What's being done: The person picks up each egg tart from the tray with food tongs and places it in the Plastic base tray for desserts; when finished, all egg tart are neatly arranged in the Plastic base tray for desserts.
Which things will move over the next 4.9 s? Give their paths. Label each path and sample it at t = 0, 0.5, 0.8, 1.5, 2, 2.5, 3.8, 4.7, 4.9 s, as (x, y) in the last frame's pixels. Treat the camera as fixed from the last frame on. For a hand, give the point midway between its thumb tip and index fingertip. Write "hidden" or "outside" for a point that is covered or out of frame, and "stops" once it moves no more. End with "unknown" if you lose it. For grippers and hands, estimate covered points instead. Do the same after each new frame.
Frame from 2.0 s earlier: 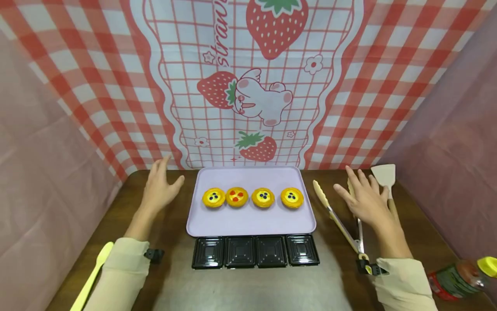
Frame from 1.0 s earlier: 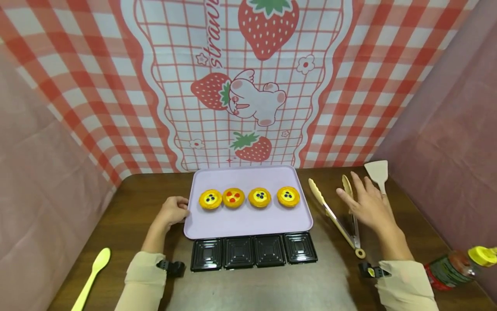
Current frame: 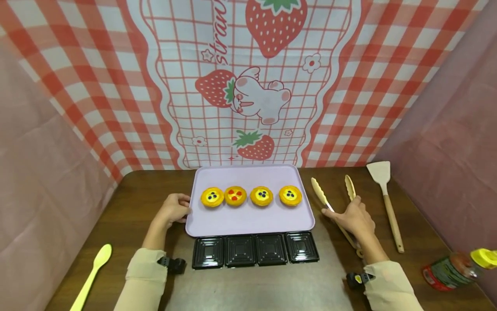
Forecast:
cream-tipped food tongs: (344, 215) (344, 213) (348, 203) (338, 196) (320, 202) (316, 207) (322, 206) (341, 239) (343, 244)
blueberry egg tart: (290, 195) (290, 195) (290, 195) (290, 195) (290, 195) (290, 195) (296, 193) (307, 221) (306, 226)
right hand: (340, 205) (339, 206) (343, 196) (332, 199) (317, 206) (311, 209) (318, 206) (336, 237) (337, 242)

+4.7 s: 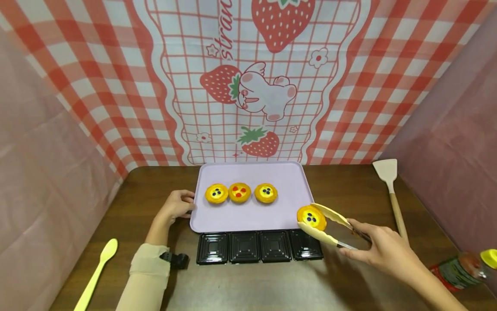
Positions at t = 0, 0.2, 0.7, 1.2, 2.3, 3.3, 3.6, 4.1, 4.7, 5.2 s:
cream-tipped food tongs: (347, 237) (349, 242) (347, 254) (344, 255) (342, 248) (314, 192) (301, 190) (295, 195) stops
blueberry egg tart: (311, 219) (311, 224) (309, 237) (307, 239) stops
right hand: (342, 235) (342, 240) (339, 253) (336, 254) (336, 244) (306, 191) (294, 188) (289, 196) stops

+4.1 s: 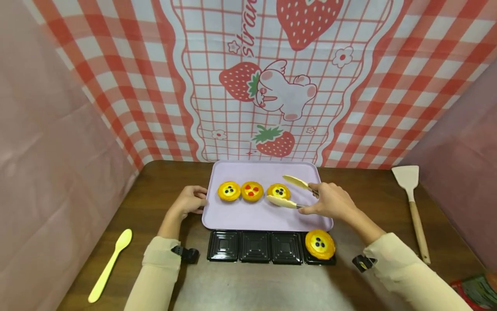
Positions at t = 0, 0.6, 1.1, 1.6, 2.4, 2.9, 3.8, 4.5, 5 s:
cream-tipped food tongs: (309, 198) (307, 200) (307, 200) (311, 196) (328, 219) (333, 240) (324, 252) (324, 251) (326, 247)
blueberry egg tart: (279, 194) (279, 193) (279, 193) (281, 187) (291, 206) (292, 229) (286, 244) stops
right hand: (303, 198) (301, 200) (302, 200) (304, 196) (321, 218) (326, 240) (316, 253) (318, 251) (320, 247)

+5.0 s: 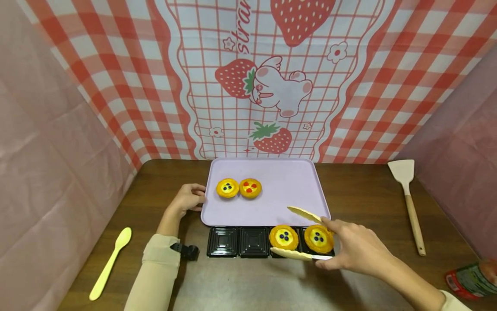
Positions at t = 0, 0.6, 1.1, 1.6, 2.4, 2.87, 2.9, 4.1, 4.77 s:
cream-tipped food tongs: (324, 240) (323, 222) (302, 191) (282, 187) (276, 190) (275, 191) (275, 191) (292, 187) (297, 215)
strawberry egg tart: (250, 187) (250, 187) (250, 187) (250, 187) (250, 187) (251, 188) (250, 188) (262, 182) (258, 211)
right hand: (317, 241) (317, 220) (295, 189) (276, 187) (273, 191) (272, 192) (272, 192) (291, 194) (289, 216)

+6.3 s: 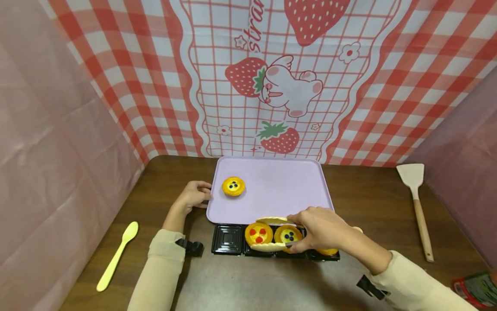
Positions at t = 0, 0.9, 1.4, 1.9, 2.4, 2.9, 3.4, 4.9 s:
cream-tipped food tongs: (294, 234) (296, 219) (284, 190) (265, 179) (258, 184) (259, 187) (259, 187) (263, 213)
blueberry egg tart: (234, 186) (234, 186) (234, 186) (234, 186) (234, 186) (233, 186) (234, 186) (227, 217)
right hand: (287, 239) (290, 219) (277, 192) (263, 184) (255, 185) (255, 188) (256, 188) (257, 213)

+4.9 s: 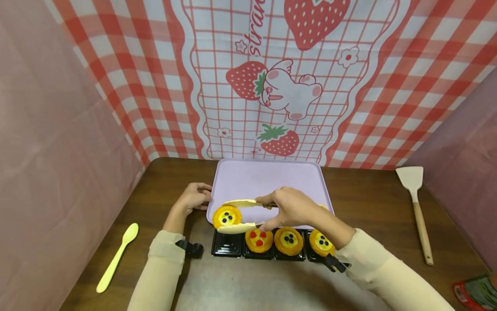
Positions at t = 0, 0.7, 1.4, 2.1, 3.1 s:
cream-tipped food tongs: (263, 215) (261, 227) (260, 230) (261, 231) (340, 192)
blueberry egg tart: (227, 219) (226, 234) (227, 237) stops
right hand: (257, 215) (254, 228) (253, 231) (256, 232) (333, 191)

